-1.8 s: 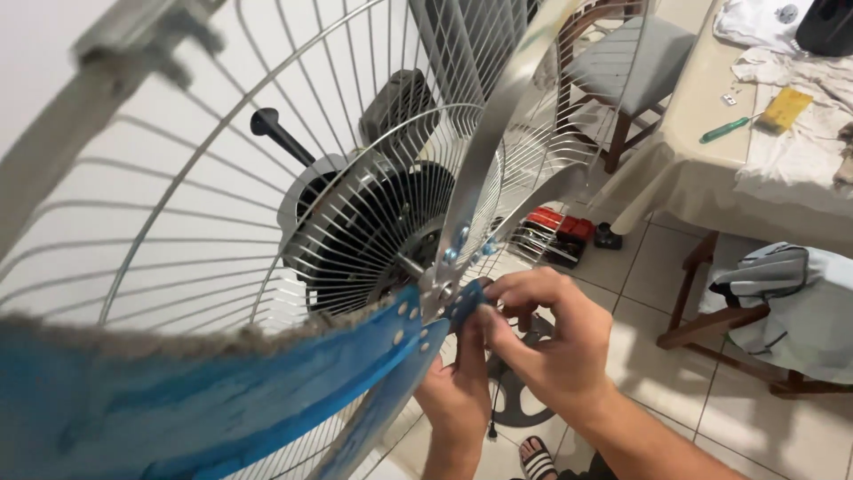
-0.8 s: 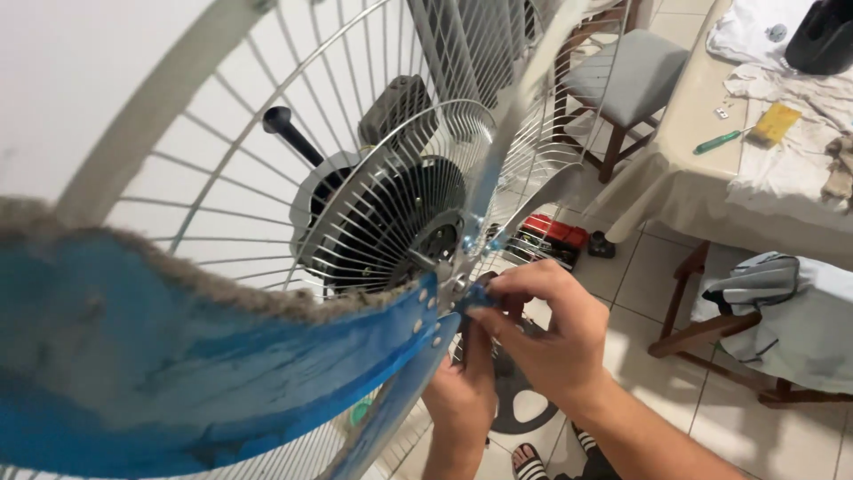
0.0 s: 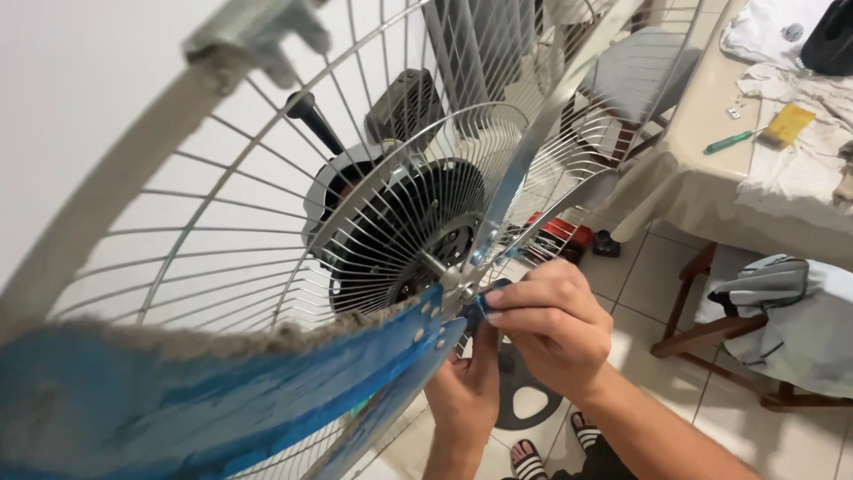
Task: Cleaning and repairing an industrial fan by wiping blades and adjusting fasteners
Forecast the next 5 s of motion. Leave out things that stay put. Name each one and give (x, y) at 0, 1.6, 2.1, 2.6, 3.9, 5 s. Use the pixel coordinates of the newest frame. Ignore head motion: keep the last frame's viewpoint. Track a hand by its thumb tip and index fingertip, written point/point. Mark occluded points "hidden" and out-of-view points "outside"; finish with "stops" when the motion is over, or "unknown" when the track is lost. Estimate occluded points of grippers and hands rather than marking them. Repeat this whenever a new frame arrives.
blue protective film strip: (489, 300) (456, 316) (456, 312) (457, 308) (476, 313) (470, 360)
five-blade metal fan rotor: (461, 287) (412, 295) (461, 192) (401, 285) (455, 275) (445, 273)
right hand: (503, 311)/(495, 317) (468, 303)/(456, 304) (472, 287)/(463, 267) (479, 318)/(464, 308) (489, 331)/(473, 335) (478, 385)/(467, 378)

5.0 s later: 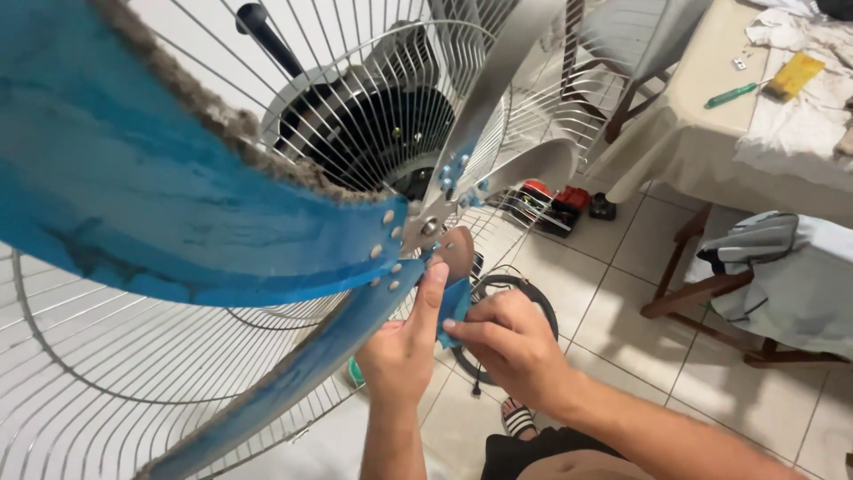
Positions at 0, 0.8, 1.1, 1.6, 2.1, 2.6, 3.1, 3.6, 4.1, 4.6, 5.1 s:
blue protective film strip: (453, 311) (468, 367) (476, 379) (489, 391) (535, 370) (526, 378) (522, 390) (536, 355) (653, 339) (836, 300) outside
five-blade metal fan rotor: (429, 225) (439, 221) (434, 222) (427, 222) (424, 235) (432, 238) (431, 245) (431, 237) (431, 237) (431, 237) hidden
left hand: (440, 269)/(429, 257) (451, 265)/(435, 251) (450, 264)/(440, 249) (449, 265)/(441, 249) (444, 285)/(410, 252) (426, 335)/(420, 335) (395, 367)/(396, 364) (447, 393)/(450, 389) (653, 333)/(651, 326) (819, 276)/(821, 265) outside
right hand: (461, 335)/(450, 328) (497, 414)/(482, 410) (513, 432)/(498, 429) (538, 437)/(528, 443) (577, 422)/(569, 422) (570, 415)/(562, 414) (571, 411)/(563, 409) (591, 394)/(586, 386) (687, 343)/(681, 340) (788, 291)/(759, 283) outside

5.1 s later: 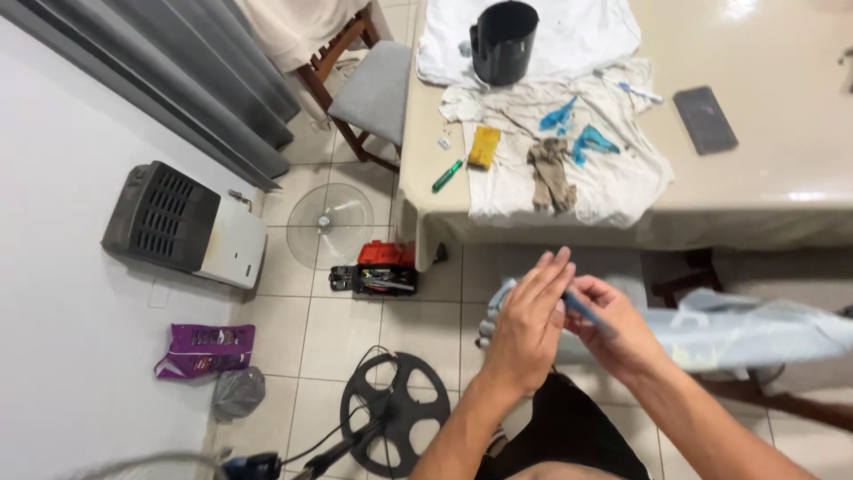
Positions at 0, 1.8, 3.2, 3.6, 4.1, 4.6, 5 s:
left hand: (558, 299)/(571, 261) outside outside outside outside outside outside
right hand: (566, 285)/(563, 284) (405, 324)/(388, 309) outside outside outside outside outside

